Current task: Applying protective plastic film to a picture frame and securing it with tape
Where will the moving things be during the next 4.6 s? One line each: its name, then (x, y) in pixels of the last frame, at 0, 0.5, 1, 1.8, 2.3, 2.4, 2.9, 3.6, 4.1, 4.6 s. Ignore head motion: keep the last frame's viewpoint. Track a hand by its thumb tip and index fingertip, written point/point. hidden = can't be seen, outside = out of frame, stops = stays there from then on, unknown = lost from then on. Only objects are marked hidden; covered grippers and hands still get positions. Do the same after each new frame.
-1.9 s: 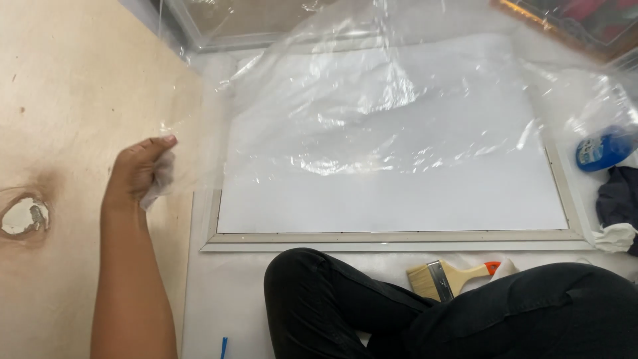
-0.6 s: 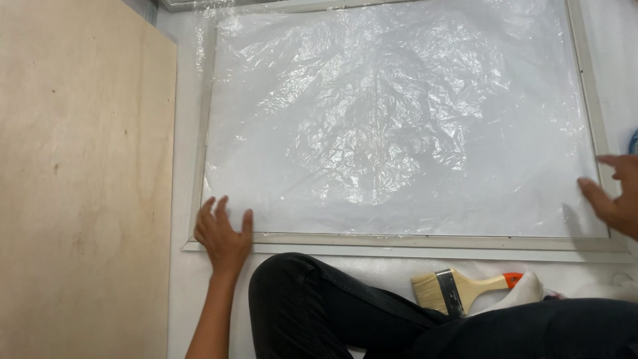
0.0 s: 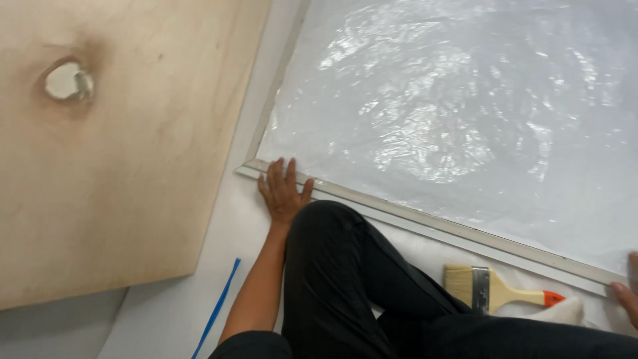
clear plastic film sheet: (459, 105) (478, 108) (459, 119) (459, 119) (459, 119) (459, 119) (459, 119) (459, 119) (443, 126) (433, 133)
left hand: (314, 180)/(292, 158) (316, 180)/(296, 157) (313, 180)/(300, 150) (315, 188)/(291, 163) (312, 185)/(288, 162) (313, 186)/(287, 162) (335, 156)/(310, 139) (462, 147)/(443, 121) (462, 141)/(443, 125) (449, 110)/(443, 111)

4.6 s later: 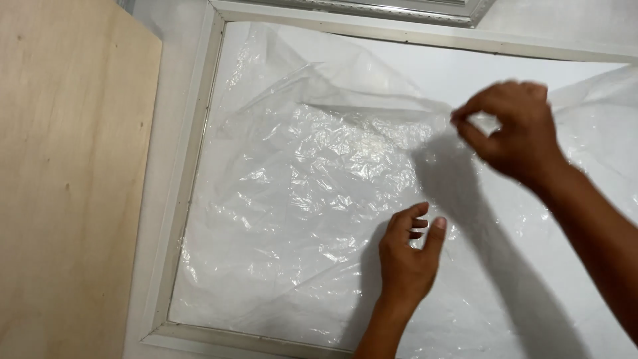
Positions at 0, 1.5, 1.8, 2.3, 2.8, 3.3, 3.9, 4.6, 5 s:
clear plastic film sheet: (399, 204) (407, 245) (403, 248) (398, 235) stops
left hand: (442, 225)/(425, 208) (557, 321)/(539, 311) (553, 321)/(532, 308) (555, 321)/(539, 308) (556, 318)/(539, 307) (556, 319)/(544, 312) (550, 318)/(543, 310) (542, 316)/(530, 312) (549, 314)/(537, 305)
right hand: (458, 122)/(460, 118) (550, 315)/(571, 334) (547, 317)/(570, 339) (544, 315)/(581, 336) (545, 311)/(595, 336) (551, 308)/(601, 328) (542, 306)/(551, 305) (542, 312)/(541, 315) (550, 311)/(544, 317)

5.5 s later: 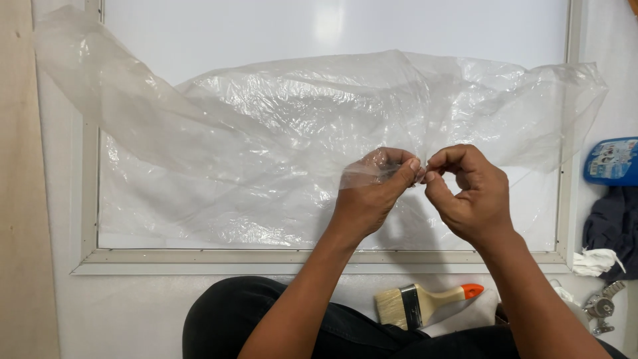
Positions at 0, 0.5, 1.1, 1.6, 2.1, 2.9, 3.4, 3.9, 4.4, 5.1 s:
clear plastic film sheet: (327, 148) (324, 146) (327, 147) (335, 153) (350, 141) (354, 101) (336, 97) (352, 93) (347, 96) (351, 103)
left hand: (420, 161)/(418, 164) (429, 175)/(419, 164) (429, 182)/(429, 170) (434, 179)/(422, 150) (420, 177)/(393, 106) (311, 168)/(240, 115) (187, 227)/(118, 202) (195, 227)/(149, 205) (176, 232)/(127, 211) (165, 229)/(134, 211)
right hand: (429, 170)/(432, 167) (432, 167)/(427, 174) (452, 170)/(445, 172) unknown

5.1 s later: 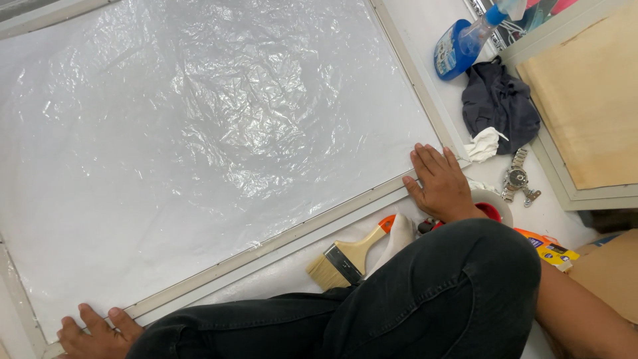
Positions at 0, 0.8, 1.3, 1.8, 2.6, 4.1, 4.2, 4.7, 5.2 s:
red tape dispenser with tape roll: (482, 210) (482, 210) (482, 210) (482, 210) (482, 210) (549, 258) (538, 274) (521, 292) (518, 294)
left hand: (113, 310)/(82, 307) (117, 306)/(80, 306) (122, 297)/(86, 298) (111, 304)/(67, 309) (291, 225)/(286, 225) (481, 308)/(471, 259) (565, 354)/(539, 276) (503, 343)/(498, 352) (514, 340)/(522, 349)
right hand: (406, 178)/(413, 152) (432, 166)/(439, 147) unknown

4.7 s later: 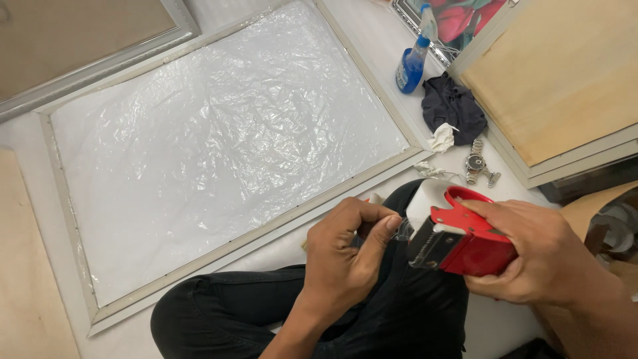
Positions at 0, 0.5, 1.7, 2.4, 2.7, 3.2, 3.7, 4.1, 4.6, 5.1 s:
red tape dispenser with tape roll: (456, 229) (452, 230) (470, 178) (445, 178) stops
small piece of clear tape: hidden hidden (373, 203) (264, 172) (258, 173) (262, 187) (259, 186) (257, 172) stops
left hand: (394, 220)/(392, 227) (398, 214)/(395, 210) (356, 203)/(355, 185) (252, 179)/(236, 142) (241, 181)/(228, 151) (240, 189)/(235, 159) (242, 192)/(238, 161) (241, 184)/(243, 169) (246, 167)/(247, 167) (246, 172)/(251, 175)
right hand: (472, 277)/(468, 203) (463, 265)/(468, 206) (457, 199)/(458, 192) (269, 168)/(276, 170) (267, 167)/(265, 161) (273, 183)/(264, 166) (267, 185)/(269, 185) (260, 164)/(263, 166) (260, 164)/(261, 161) (259, 171)/(253, 166)

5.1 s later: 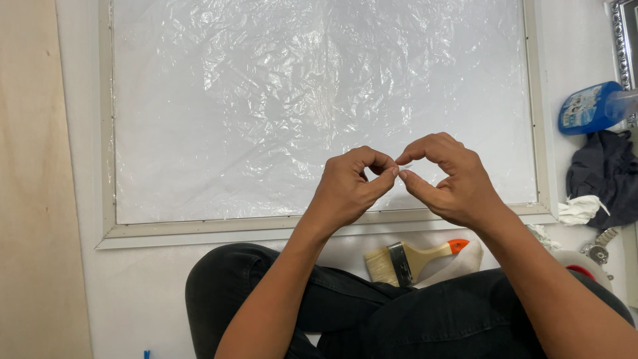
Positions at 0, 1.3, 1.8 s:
small piece of clear tape: (401, 169) (373, 154) (365, 150)
left hand: (393, 170)/(391, 172) (379, 163)/(370, 146) (371, 160)/(356, 121)
right hand: (403, 173)/(399, 163) (408, 171)/(405, 169) (623, 149)/outside

